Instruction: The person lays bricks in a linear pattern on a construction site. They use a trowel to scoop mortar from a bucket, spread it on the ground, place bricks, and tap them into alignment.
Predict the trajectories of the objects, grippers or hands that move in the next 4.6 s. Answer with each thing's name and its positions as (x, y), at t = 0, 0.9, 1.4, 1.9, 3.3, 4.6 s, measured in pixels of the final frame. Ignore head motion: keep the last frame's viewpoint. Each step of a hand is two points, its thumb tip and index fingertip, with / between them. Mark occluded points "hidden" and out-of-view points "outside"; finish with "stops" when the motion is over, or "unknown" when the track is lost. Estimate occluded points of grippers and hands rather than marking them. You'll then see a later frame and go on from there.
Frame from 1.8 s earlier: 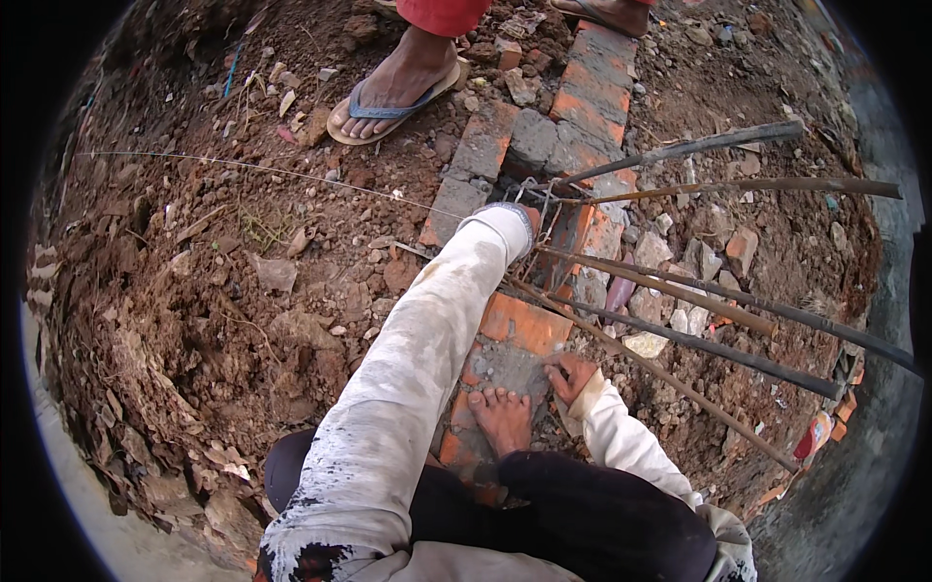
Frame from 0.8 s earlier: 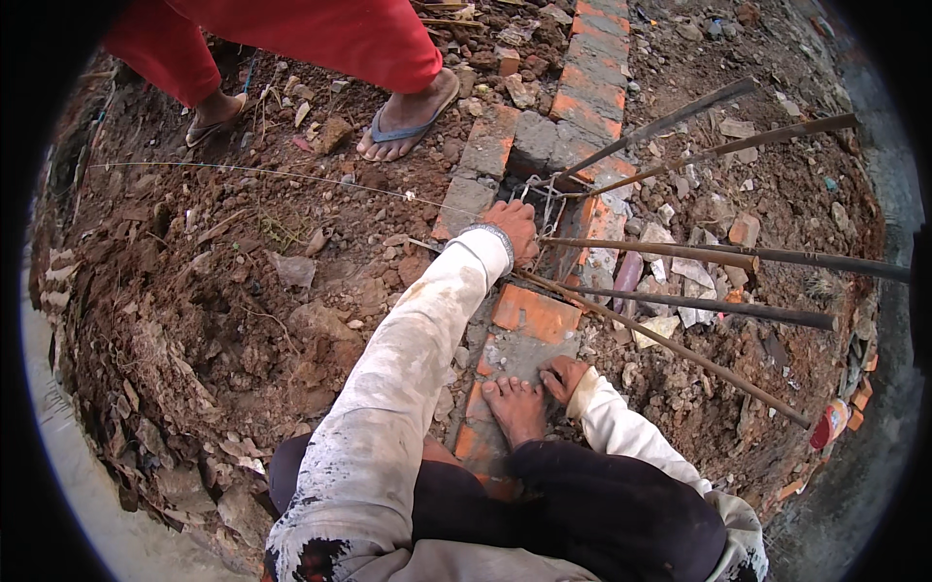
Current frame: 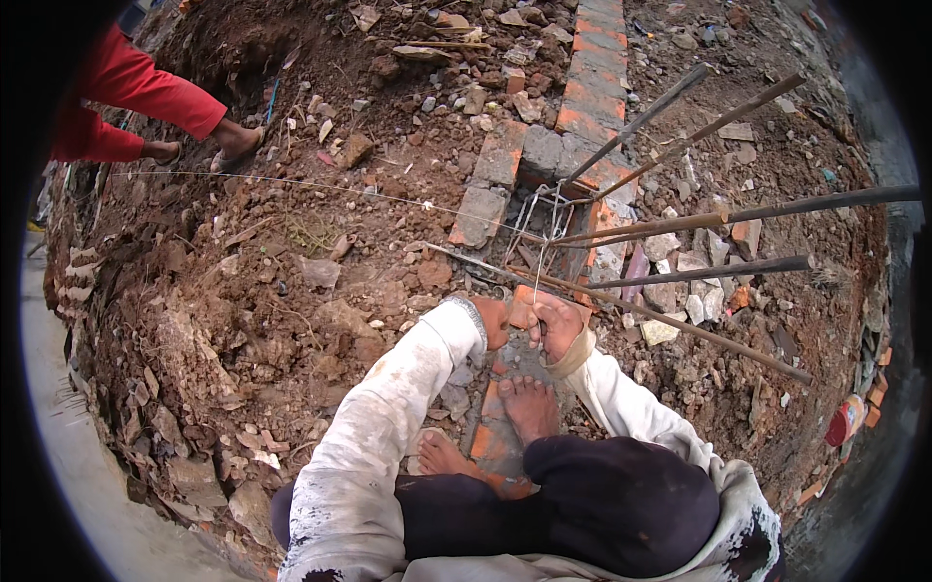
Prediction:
thin white string line: (335, 188) (326, 179) (309, 186) (341, 193) (332, 192) (341, 197)
left hand: (503, 337)/(493, 332) (534, 260)/(535, 255) (534, 260)/(529, 259) (530, 255)/(524, 256) (520, 235)/(524, 224) (526, 242)/(528, 250)
right hand: (537, 303)/(526, 300) (621, 241)/(607, 246) (595, 234)/(583, 226) (558, 250)/(543, 247) (572, 210)/(562, 211) (555, 264)/(551, 263)

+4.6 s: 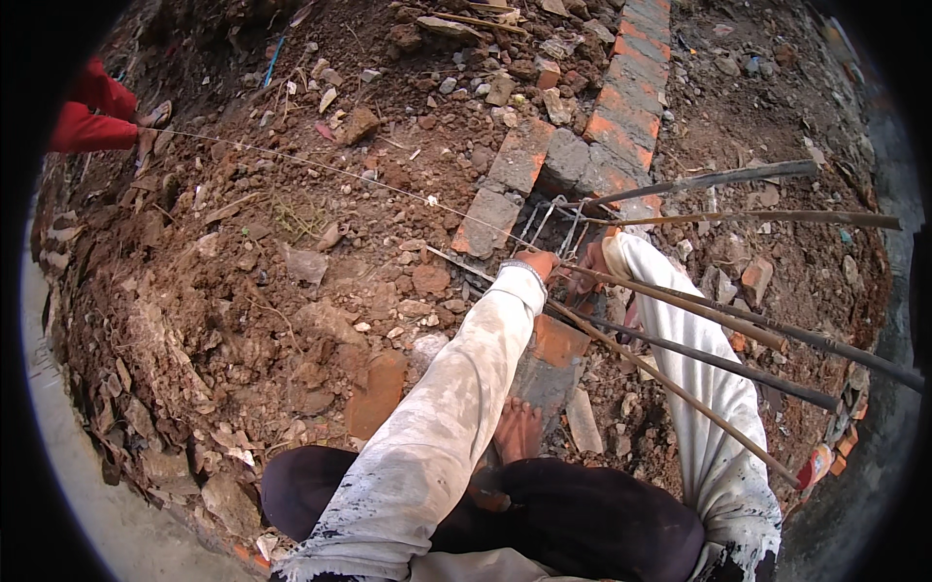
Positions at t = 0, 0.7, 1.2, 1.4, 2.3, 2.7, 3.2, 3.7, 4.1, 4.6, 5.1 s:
thin white string line: (364, 178) (393, 184) (386, 176) (390, 177) (394, 178) (400, 182) (396, 186) (400, 187) (391, 180) (382, 182) (403, 178)
left hand: (551, 254)/(551, 262) (536, 256)/(538, 268) (538, 290)/(531, 289) (535, 283)/(528, 283) (538, 290)/(537, 285) (535, 289)/(561, 277) (536, 285)/(557, 271) (560, 261)/(563, 250) (561, 258)/(562, 255) (559, 263)/(557, 256) (573, 262)/(576, 254)
right hand: (580, 287)/(575, 284) (629, 263)/(622, 252) (602, 261)/(591, 250) (589, 275)/(571, 252) (579, 278)/(563, 262) (575, 274)/(563, 268) (570, 264)/(567, 255) (585, 276)/(582, 274) (595, 272)/(584, 267) (588, 262)/(583, 257) (609, 235)/(610, 238)

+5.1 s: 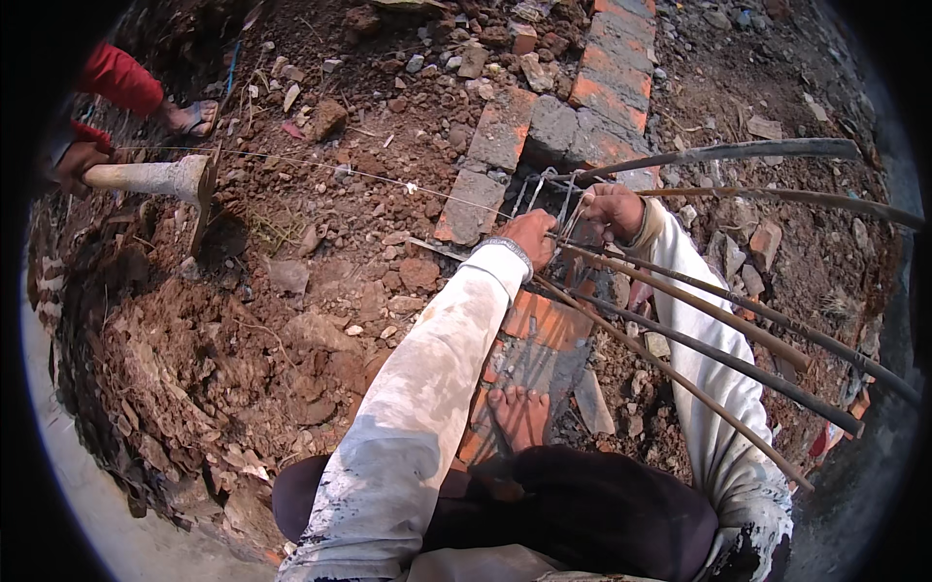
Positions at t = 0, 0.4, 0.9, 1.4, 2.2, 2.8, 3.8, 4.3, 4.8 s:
thin white string line: (349, 172) (362, 174) (355, 175) (356, 176) (384, 118) hidden hidden hidden hidden
left hand: (548, 236)/(551, 226) (556, 228)/(567, 222) (538, 227)/(528, 221) (519, 357)/(529, 373) (544, 137)/(547, 148) (547, 101)/(529, 89) (580, 306)/(565, 296) (439, 498)/(426, 456) outside
right hand: (585, 203)/(587, 206) (591, 197)/(587, 208) (577, 217)/(572, 200) (545, 315)/(534, 307) (538, 370)/(554, 330) (563, 395)/(563, 372) (531, 374)/(521, 358) (676, 432)/(671, 423) outside

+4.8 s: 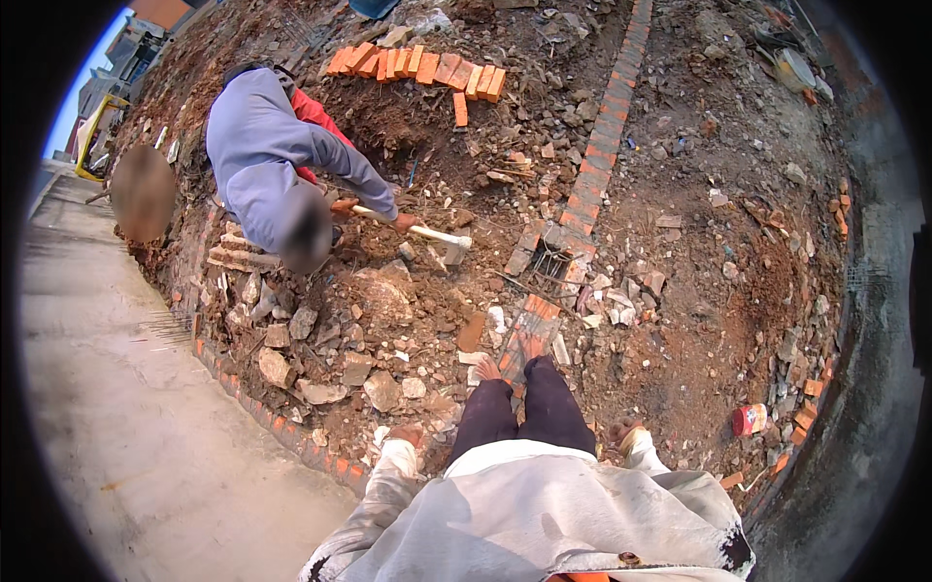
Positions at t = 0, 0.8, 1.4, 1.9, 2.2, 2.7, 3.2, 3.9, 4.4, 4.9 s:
left hand: (419, 434)/(418, 433) (449, 452)/(449, 450) (443, 376)/(448, 377) (549, 341)/(548, 339) (573, 319)/(557, 325) (573, 291)/(559, 300) (595, 268)/(586, 275) (553, 49)/(550, 53) outside/(586, 2) outside
right hand: (616, 424)/(613, 422) (611, 407)/(610, 401) (645, 408)/(644, 402) (699, 359)/(693, 361) (745, 291)/(742, 290) (743, 222)/(739, 222) (707, 139)/(703, 139) (705, 61)/(699, 62) (712, 76)/(714, 83) (700, 17)/(700, 22)

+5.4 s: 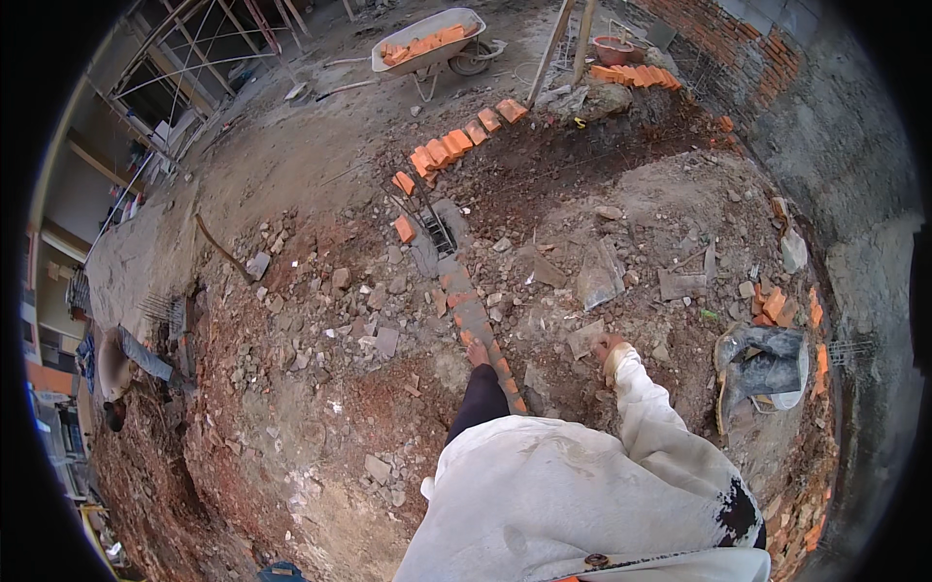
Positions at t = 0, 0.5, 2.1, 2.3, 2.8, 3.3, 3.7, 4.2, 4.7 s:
left hand: (445, 480)/(447, 481) (359, 240)/(362, 236) (563, 85)/(566, 87) (558, 106)/(558, 109) (598, 112)/(600, 114) (643, 81)/(643, 84) (641, 114)/(642, 116) (678, 101)/(678, 102) (680, 94)/(677, 96)
right hand: (597, 352)/(598, 352) (574, 368)/(578, 373) (616, 205)/(615, 207) (666, 164)/(666, 169) (804, 53)/(809, 54) (825, 56)/(827, 56) (799, 77)/(799, 79) (755, 87)/(755, 88) (770, 118)/(769, 119)

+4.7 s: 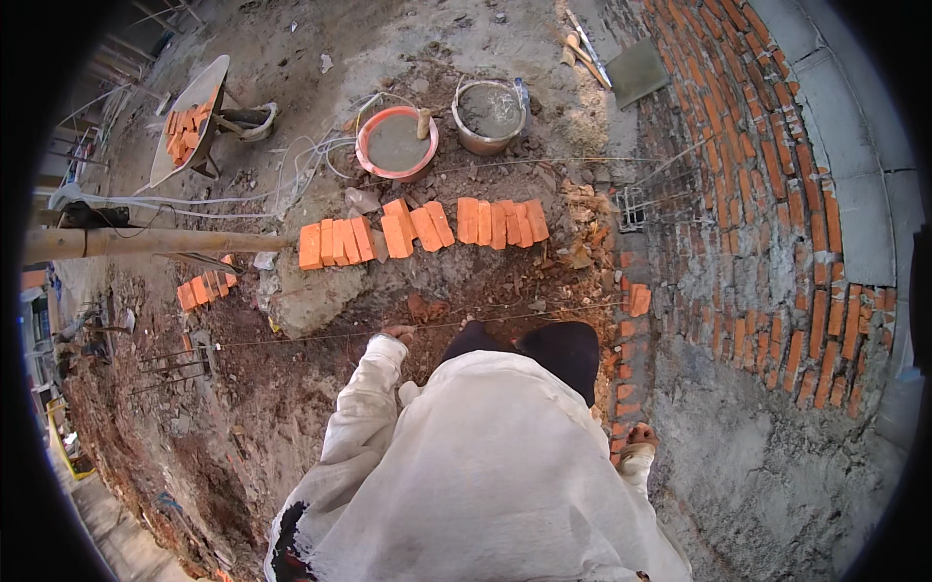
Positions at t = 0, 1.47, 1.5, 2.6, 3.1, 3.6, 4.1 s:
wooden-handled trowel: (422, 128) (427, 137) (423, 135) (444, 135) (394, 60) (376, 84) (399, 110)
pink mortar bucket: (396, 144) (396, 144) (396, 144) (396, 144) (396, 144) (393, 148) (413, 156)
left hand: (409, 335)/(411, 330) (489, 477)/(499, 473) (490, 478)/(500, 474) (500, 434)/(504, 433) (500, 443)/(503, 441) (488, 435)/(493, 433) (473, 439)/(477, 438)
right hand: (639, 424)/(636, 424) (432, 139)/(427, 122) (432, 138)/(426, 121) (464, 147)/(462, 152) (376, 72)/(377, 75) (356, 87)/(356, 92) (395, 98)/(395, 111)

